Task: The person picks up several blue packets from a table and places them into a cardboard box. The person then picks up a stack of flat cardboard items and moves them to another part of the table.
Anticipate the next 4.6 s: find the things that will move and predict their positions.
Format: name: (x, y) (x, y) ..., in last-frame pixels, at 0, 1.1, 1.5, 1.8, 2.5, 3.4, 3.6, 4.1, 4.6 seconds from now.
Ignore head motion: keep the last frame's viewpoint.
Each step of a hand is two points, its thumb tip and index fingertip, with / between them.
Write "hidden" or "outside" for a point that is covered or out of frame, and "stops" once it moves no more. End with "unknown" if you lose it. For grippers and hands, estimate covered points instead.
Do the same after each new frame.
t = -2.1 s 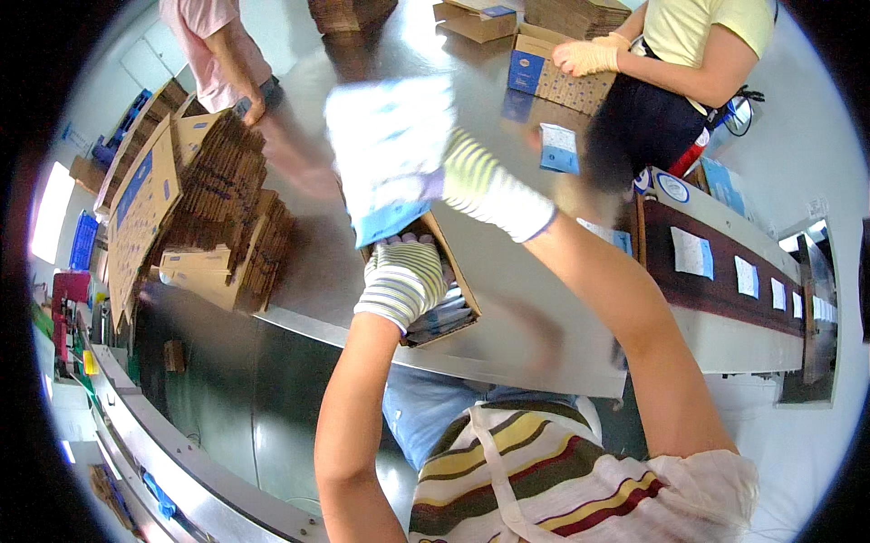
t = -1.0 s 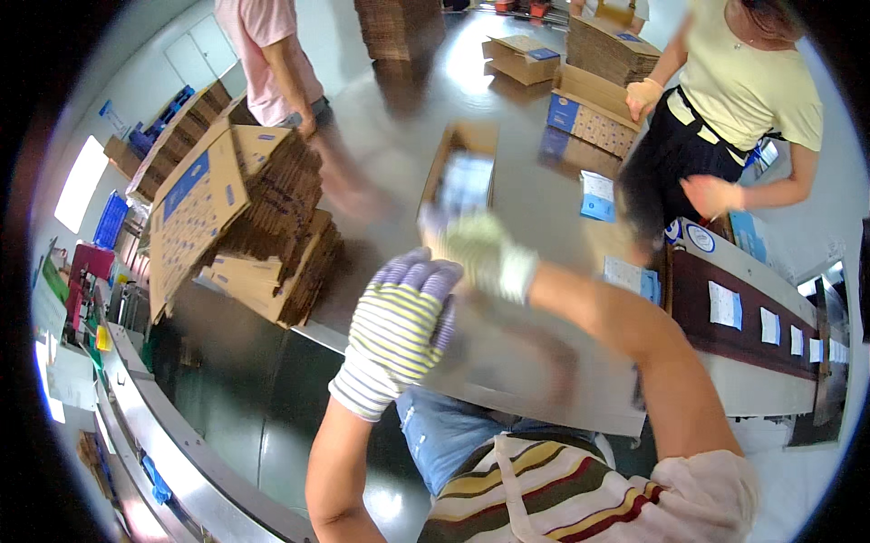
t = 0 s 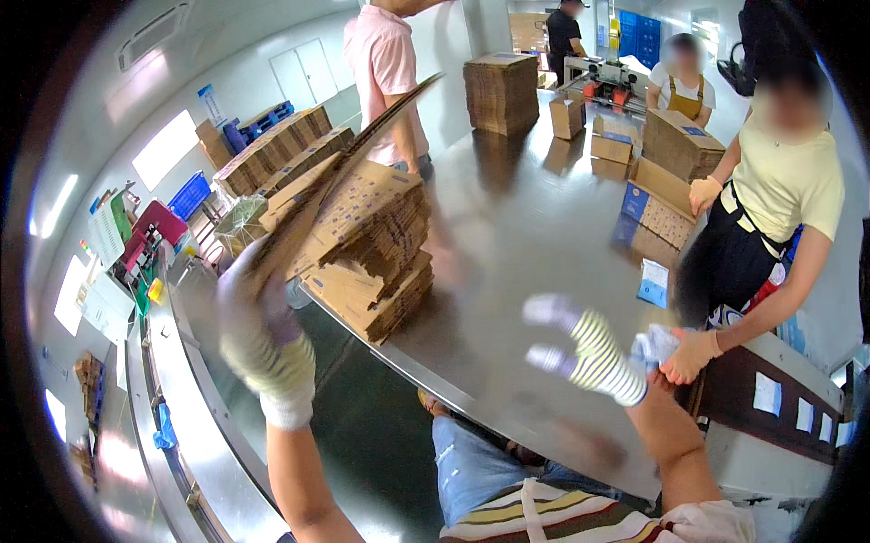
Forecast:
brown cardboard box with blue label: (333, 183) (508, 347) (508, 350) (506, 336) (512, 347) (530, 368) (528, 368) (497, 374) (521, 341)
left hand: (272, 280)/(250, 245) (458, 346)/(437, 353) (491, 345)/(456, 361) (527, 374)/(523, 336) (507, 405)/(497, 378) (484, 449)/(491, 431) (486, 449)/(502, 430) (487, 460)/(493, 443) (534, 438)/(536, 415)
right hand: (531, 356)/(534, 315) (570, 352)/(574, 338) (544, 335)/(560, 337) (551, 322)/(552, 316) (501, 366)/(522, 328) (524, 369)/(522, 346) (522, 366)/(522, 346) (539, 379)/(525, 380) (532, 384)/(527, 371)

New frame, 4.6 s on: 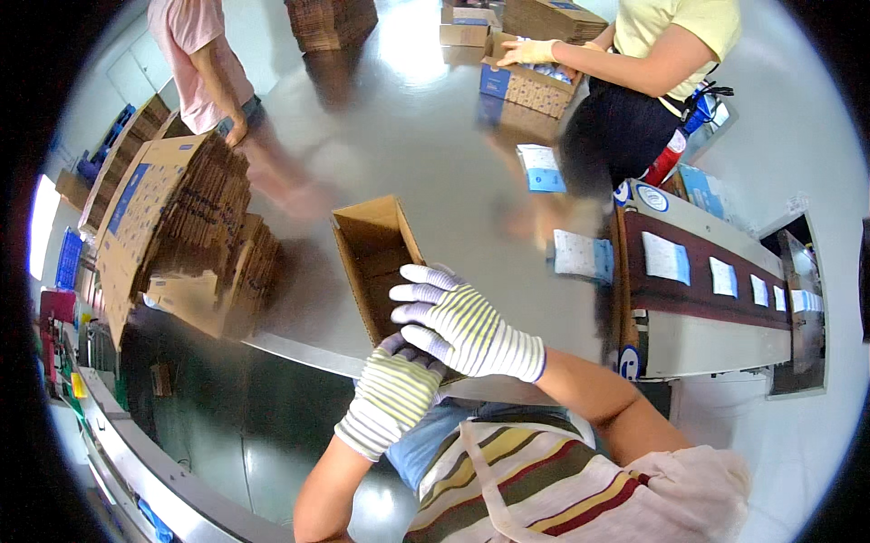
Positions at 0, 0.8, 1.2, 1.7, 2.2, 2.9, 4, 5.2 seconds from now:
bunch of blue and white packets: hidden hidden hidden (603, 260) (603, 260) (603, 260) (588, 251) (404, 308)
left hand: (446, 386)/(438, 359) (453, 382)/(428, 383) (449, 381)/(429, 386) (449, 377)/(429, 387) (442, 375)/(426, 389) (438, 369)/(423, 376) (442, 365)/(431, 372) (457, 374)/(436, 366)
right hand: (413, 332)/(404, 315) (400, 343)/(392, 326) (402, 343)/(391, 327) (405, 337)/(394, 323) (403, 342)/(390, 329) (402, 336)/(391, 318) (599, 239)/(589, 220) (425, 337)/(398, 291)

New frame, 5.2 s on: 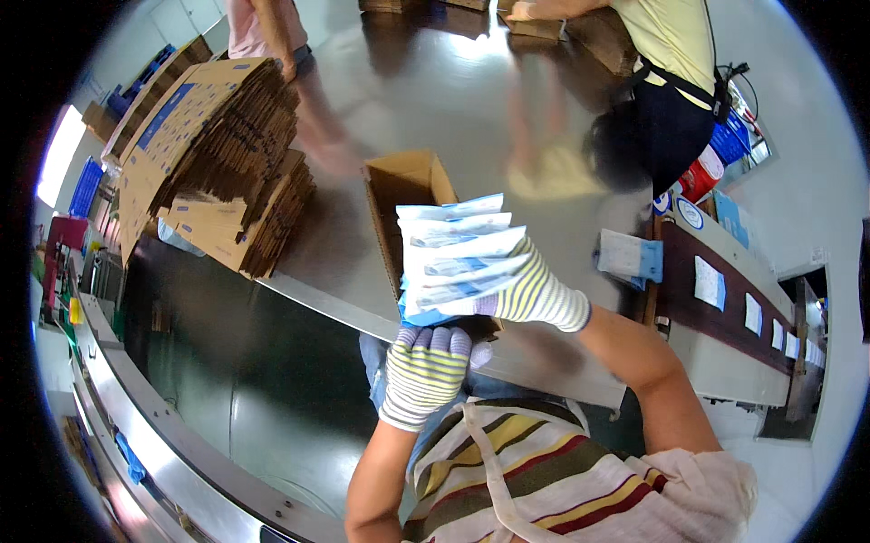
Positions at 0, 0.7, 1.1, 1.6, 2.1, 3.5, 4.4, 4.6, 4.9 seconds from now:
brown cardboard box with blue label: (419, 231) (431, 248) (413, 244) (442, 293) (433, 254) (438, 260) (422, 271) (462, 262) (444, 266)
bunch of blue and white packets: (455, 258) (444, 303) (425, 320) (456, 333) (435, 307) hidden hidden (485, 337) (474, 347)
single blue and white packet: hidden (453, 347) (438, 359) (442, 175) (459, 281) hidden hidden hidden hidden
bunch of blue and white packets: (628, 257) (628, 257) (628, 257) (628, 257) (628, 257) (554, 244) (504, 278) (585, 285) (585, 304)
left hand: (478, 346)/(458, 334) (446, 254)/(437, 252) (447, 292)/(439, 282) (466, 278)/(450, 277) (443, 231)/(439, 231) (441, 320)/(436, 301) (426, 332)/(414, 312) (474, 329)/(464, 300) (471, 335)/(458, 307)
right hand: (459, 298)/(438, 247) (465, 378)/(466, 270) (463, 376)/(449, 335) (491, 144)/(491, 127) (460, 313)/(450, 291) (513, 264)/(515, 227) (490, 292)/(489, 282) (559, 312)/(577, 265) (567, 345)/(570, 281)

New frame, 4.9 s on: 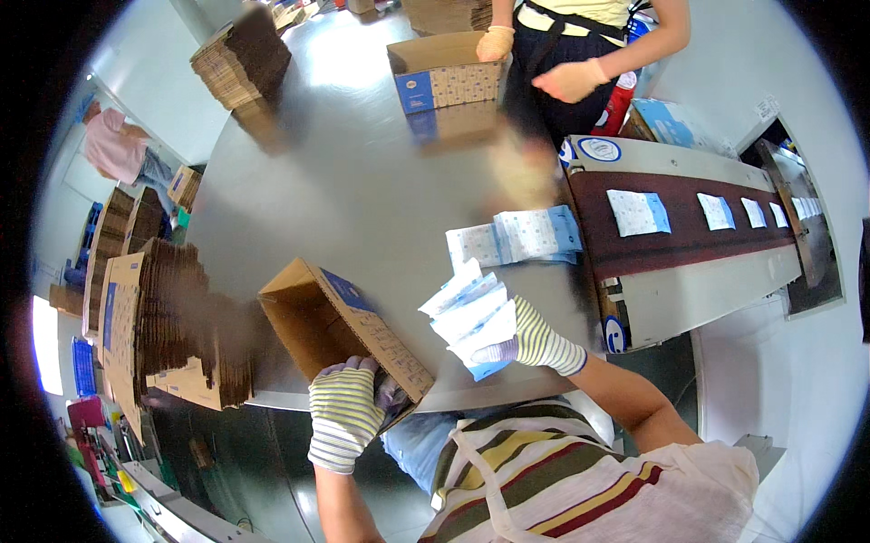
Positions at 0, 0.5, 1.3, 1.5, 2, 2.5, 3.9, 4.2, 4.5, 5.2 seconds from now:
brown cardboard box with blue label: (343, 339) (322, 347) (297, 365) (276, 394) (318, 353) (318, 337) (339, 364) (377, 363) (386, 392) (442, 528)
bunch of blue and white packets: (389, 396) (387, 399) (408, 388) (382, 412) (377, 411) (374, 410) (359, 405) (369, 405) (389, 414) (446, 431)
bunch of blue and white packets: (470, 319) (485, 345) (302, 347) (300, 351) (343, 369) (367, 387) (350, 387) (366, 388) (381, 401) hidden
bunch of blue and white packets: hidden hidden (500, 246) (500, 246) (500, 246) (500, 246) (427, 310) (449, 345) (486, 334) (289, 328)
left hand: (390, 384)/(372, 366) (387, 389)/(369, 368) (402, 378)/(383, 365) (346, 383)/(342, 374) (361, 331)/(357, 326) (357, 351)/(345, 332) (345, 359)/(332, 341) (351, 353)/(339, 341) (361, 369)/(351, 359) (428, 375)/(404, 374)
right hand: (480, 359)/(466, 294) (500, 316)/(464, 317) (346, 363)/(310, 308) (353, 349)/(320, 307) (372, 426)/(347, 406) (422, 414)/(395, 377) (422, 307)/(408, 275) (454, 362)/(433, 292) (503, 317)/(458, 304) (343, 339)/(316, 271)

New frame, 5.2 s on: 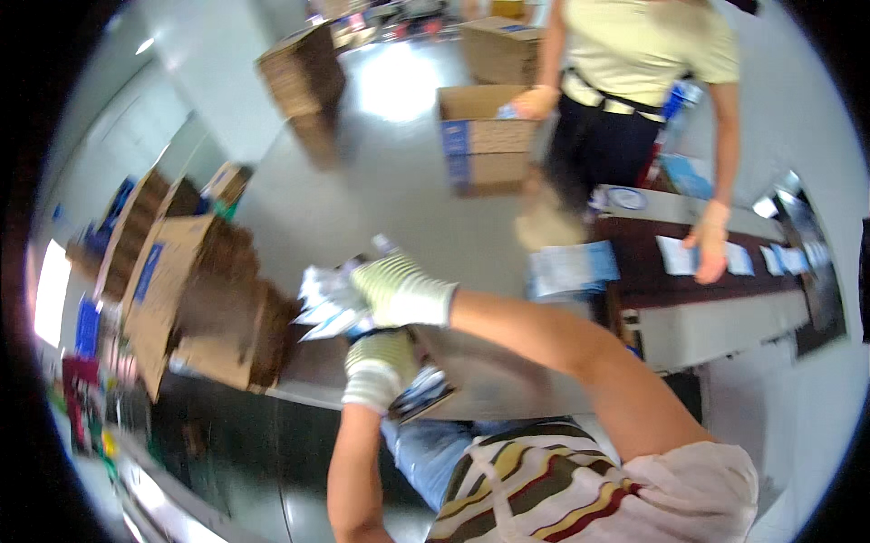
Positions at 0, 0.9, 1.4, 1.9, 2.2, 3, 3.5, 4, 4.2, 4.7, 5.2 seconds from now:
brown cardboard box with blue label: (401, 364) (434, 366) (426, 335) (377, 345) (382, 252) (403, 13) stops
bunch of blue and white packets: (424, 391) (406, 397) (443, 396) (439, 394) (396, 304) hidden hidden hidden hidden hidden hidden
bunch of blue and white packets: hidden (404, 379) (407, 369) (412, 355) (401, 275) hidden hidden hidden hidden hidden hidden
bunch of blue and white packets: (334, 301) (318, 315) (389, 299) (382, 310) (406, 244) hidden hidden hidden hidden hidden hidden
brown cardboard box with blue label: (160, 292) (160, 292) (160, 292) (160, 292) (160, 292) (160, 292) (152, 290) (148, 298) (131, 296) (404, 331) (404, 333)
left hand: (418, 348)/(402, 348) (408, 356)/(392, 354) (436, 355)/(421, 358) (375, 374)/(346, 350) (341, 361)/(341, 338) (244, 293)/(231, 252) (207, 266)/(199, 222) (193, 262)/(198, 226) (115, 293)/(105, 261) (308, 415)/(300, 394) (341, 384)/(303, 356)
right hand: (367, 315)/(357, 270) (345, 297)/(335, 283) (391, 295)/(377, 232) (460, 440)/(430, 432) (388, 342)/(378, 331) (435, 277)/(430, 253) (436, 282)/(432, 259) (440, 295)/(438, 274) (439, 298)/(437, 277) (509, 214)/(485, 211) (455, 279)/(449, 244)

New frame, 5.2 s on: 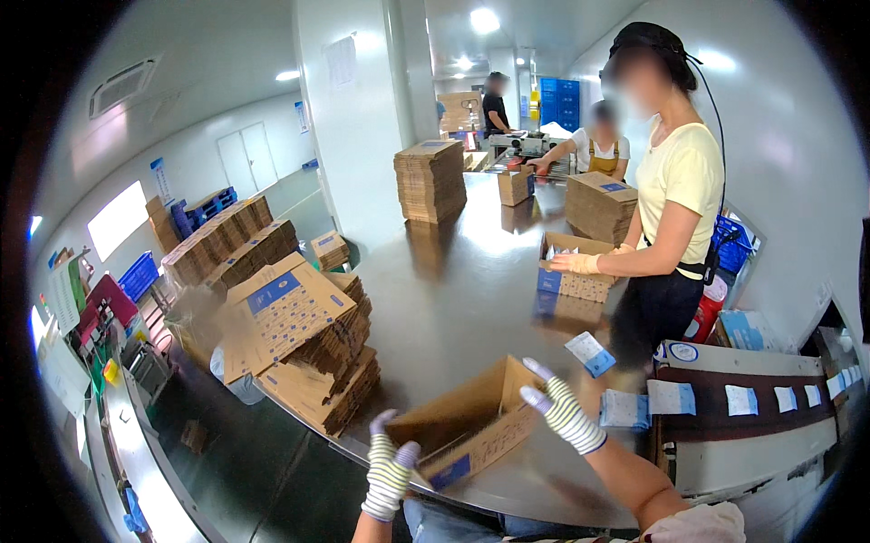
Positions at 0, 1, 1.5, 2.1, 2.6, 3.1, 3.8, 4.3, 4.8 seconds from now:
brown cardboard box with blue label: (469, 424) (455, 412) (447, 365) (474, 426) (462, 407) (462, 401) (460, 397) (460, 415) (452, 396)
bunch of blue and white packets: (624, 410) (624, 410) (624, 410) (624, 410) (622, 404) (554, 403) (521, 438) (475, 377) (458, 416)
left hand: (411, 442)/(388, 413) (459, 394)/(443, 406) (450, 405)/(430, 382) (385, 466)/(377, 433) (459, 478)/(444, 466) (465, 466)/(449, 456) (479, 468)/(464, 457) (485, 456)/(478, 447) (468, 406)/(460, 394)
right hand: (521, 391)/(521, 368) (484, 399)/(484, 381) (515, 382)/(535, 342) (477, 460)/(471, 436) (657, 384)/(637, 367) (577, 415)/(570, 382) (536, 450)/(523, 419) (467, 397)/(463, 365) (475, 444)/(461, 398)

